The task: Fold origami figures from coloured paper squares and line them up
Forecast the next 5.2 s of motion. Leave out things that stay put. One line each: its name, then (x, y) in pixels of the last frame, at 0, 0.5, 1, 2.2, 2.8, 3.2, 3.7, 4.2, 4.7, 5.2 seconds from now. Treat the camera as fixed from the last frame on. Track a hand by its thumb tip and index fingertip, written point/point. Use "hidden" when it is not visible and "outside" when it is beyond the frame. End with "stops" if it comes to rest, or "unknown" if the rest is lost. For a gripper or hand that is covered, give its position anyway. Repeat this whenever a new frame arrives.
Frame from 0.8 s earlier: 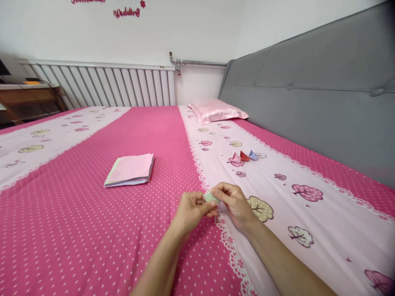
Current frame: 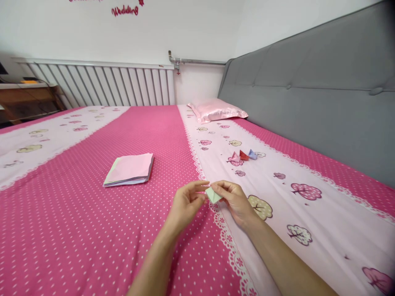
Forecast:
light green folded paper: (213, 195) (212, 197) (207, 187) (206, 191) (206, 190) (204, 184) (205, 187) stops
left hand: (211, 198)/(211, 186) (214, 201)/(213, 193) (209, 192)/(205, 188) (206, 191)/(204, 184) (210, 191)/(205, 183) (210, 189)/(207, 189) (207, 190)/(204, 193) (211, 192)/(209, 194) (209, 191)/(205, 188) (208, 191)/(209, 188)
right hand: (213, 186)/(211, 187) (211, 187)/(214, 188) (213, 190)/(211, 185) (208, 193)/(205, 190) (210, 189)/(212, 192) (209, 190)/(212, 193) (211, 191)/(215, 185) (209, 191)/(205, 181) (210, 190)/(204, 187) (211, 189)/(208, 188)

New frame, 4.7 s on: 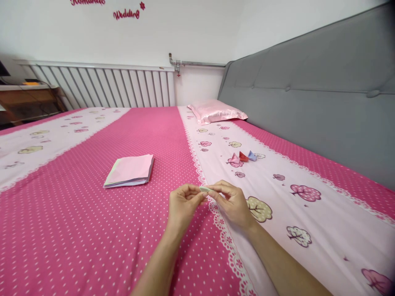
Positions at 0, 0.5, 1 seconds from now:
right hand: (210, 191)/(204, 188) (211, 191)/(207, 189) (209, 191)/(208, 195)

